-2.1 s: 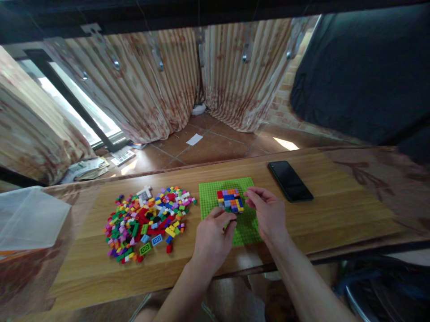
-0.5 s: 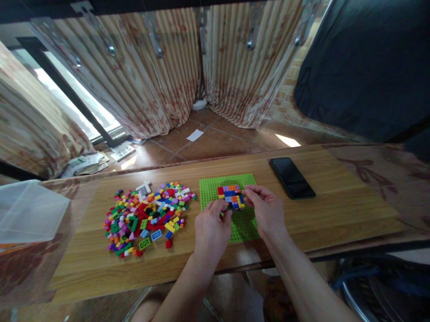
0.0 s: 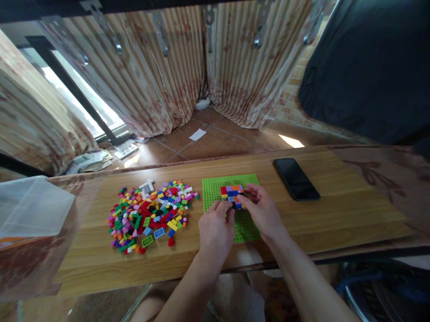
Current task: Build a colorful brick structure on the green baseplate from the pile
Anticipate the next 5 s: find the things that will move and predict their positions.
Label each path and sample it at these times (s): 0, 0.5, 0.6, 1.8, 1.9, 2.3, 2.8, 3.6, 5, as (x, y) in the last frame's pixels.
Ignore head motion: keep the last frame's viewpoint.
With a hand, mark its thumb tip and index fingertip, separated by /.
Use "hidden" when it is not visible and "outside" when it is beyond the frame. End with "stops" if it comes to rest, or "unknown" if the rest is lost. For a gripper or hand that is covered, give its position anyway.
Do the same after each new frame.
small black brick: hidden hidden hidden hidden hidden (167, 205) (201, 205) (227, 205) hidden
left hand: (230, 211)/(234, 208) (230, 214)/(235, 213) (231, 214)/(235, 213) (156, 216)/(161, 210) (156, 217)/(161, 209) (167, 204)/(172, 202) (202, 205)/(204, 200) (229, 209)/(229, 206) (223, 213)/(223, 189)
right hand: (237, 195)/(245, 185) (233, 200)/(239, 187) (233, 200)/(239, 187) (230, 201)/(237, 190) (230, 201)/(236, 191) (231, 199)/(235, 190) (235, 194)/(237, 190) (237, 196)/(236, 190) (229, 201)/(235, 188)

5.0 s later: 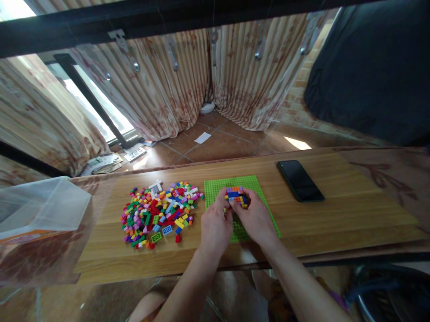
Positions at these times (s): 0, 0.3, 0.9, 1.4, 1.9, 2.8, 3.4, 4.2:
left hand: (227, 213)/(228, 190) (227, 214)/(227, 191) (193, 197)/(190, 188) (145, 196)/(142, 189) (143, 198)/(141, 191) (151, 196)/(149, 190) (151, 196)/(149, 192) (215, 219)/(216, 206)
right hand: (233, 201)/(239, 189) (237, 197)/(239, 192) (231, 200)/(241, 192) (234, 198)/(247, 190) (193, 233)/(188, 233) (187, 226)/(182, 223) (187, 226)/(183, 223) (232, 194)/(228, 192)

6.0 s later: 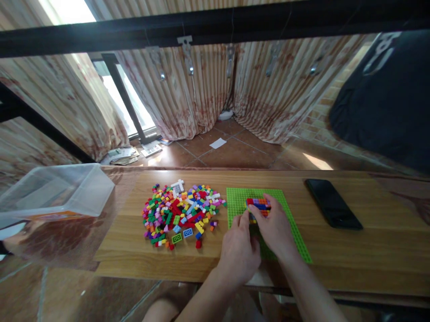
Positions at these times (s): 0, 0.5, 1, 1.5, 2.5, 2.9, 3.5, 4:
left hand: (253, 240)/(251, 212) (237, 226)/(238, 211) (210, 216)/(212, 211) (218, 213)/(221, 209) (237, 221)/(246, 216) (242, 217)/(248, 204) (246, 216)/(249, 200) (244, 216)/(248, 200)
right hand: (252, 204)/(262, 195) (254, 203)/(263, 195) (261, 199)/(265, 195) (261, 200)/(265, 194) (272, 197)/(268, 197) (272, 197)/(267, 198) (266, 200)/(266, 197) (255, 207)/(266, 196)

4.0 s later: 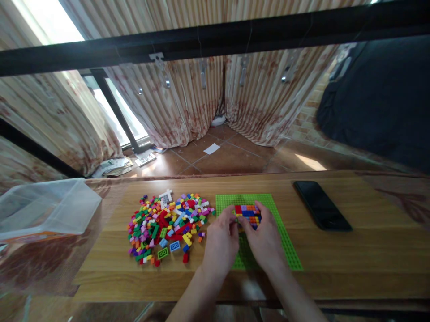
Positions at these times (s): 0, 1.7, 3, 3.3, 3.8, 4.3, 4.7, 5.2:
left hand: (232, 224)/(235, 208) (198, 224)/(205, 220) (236, 233)/(237, 225) (240, 235)/(240, 226) (206, 221)/(211, 218) (184, 221)/(190, 212) (180, 216)/(186, 209) (170, 212)/(174, 209)
right hand: (242, 214)/(254, 202) (253, 208)/(254, 205) (252, 208)/(254, 205) (252, 208)/(253, 205) (252, 208)/(253, 205) (253, 209)/(257, 202) (230, 223)/(225, 218) (235, 218)/(232, 214)

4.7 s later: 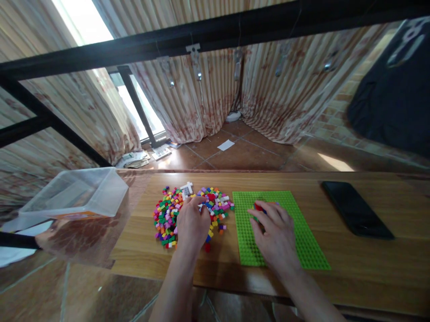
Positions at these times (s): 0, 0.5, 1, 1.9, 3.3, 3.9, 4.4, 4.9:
small pink brick: hidden hidden hidden hidden hidden (228, 216) (249, 216) (270, 216)
left hand: (203, 207)/(207, 201) (193, 203)/(197, 200) (182, 196)/(185, 194) (177, 197)/(182, 193) (187, 198)/(191, 198) (227, 211)/(230, 212) (261, 217)/(258, 214) (266, 216)/(264, 215)
right hand: (253, 218)/(247, 213) (258, 214)/(253, 210) (236, 211)/(234, 202) (226, 204)/(225, 198) (231, 212)/(230, 209) (230, 219)/(224, 216) (262, 222)/(260, 203) (273, 219)/(268, 217)

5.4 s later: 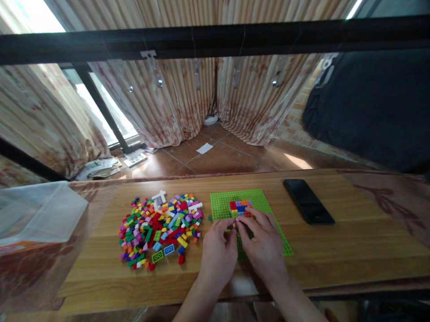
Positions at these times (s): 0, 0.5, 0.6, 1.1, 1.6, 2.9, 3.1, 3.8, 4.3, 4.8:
left hand: (235, 231)/(241, 222) (236, 232)/(242, 224) (235, 232)/(240, 224) (237, 233)/(242, 224) (236, 234)/(242, 222) (232, 234)/(238, 222) (226, 228)/(231, 218) (165, 207)/(163, 202) (165, 212)/(164, 205) (171, 213)/(172, 206)
right hand: (242, 223)/(238, 219) (242, 222)/(240, 221) (243, 222)/(239, 221) (242, 223)/(241, 220) (243, 222)/(240, 221) (243, 227)/(237, 222) (242, 227)/(238, 221) (216, 245)/(209, 241) (196, 245)/(190, 244) (194, 243)/(192, 244)

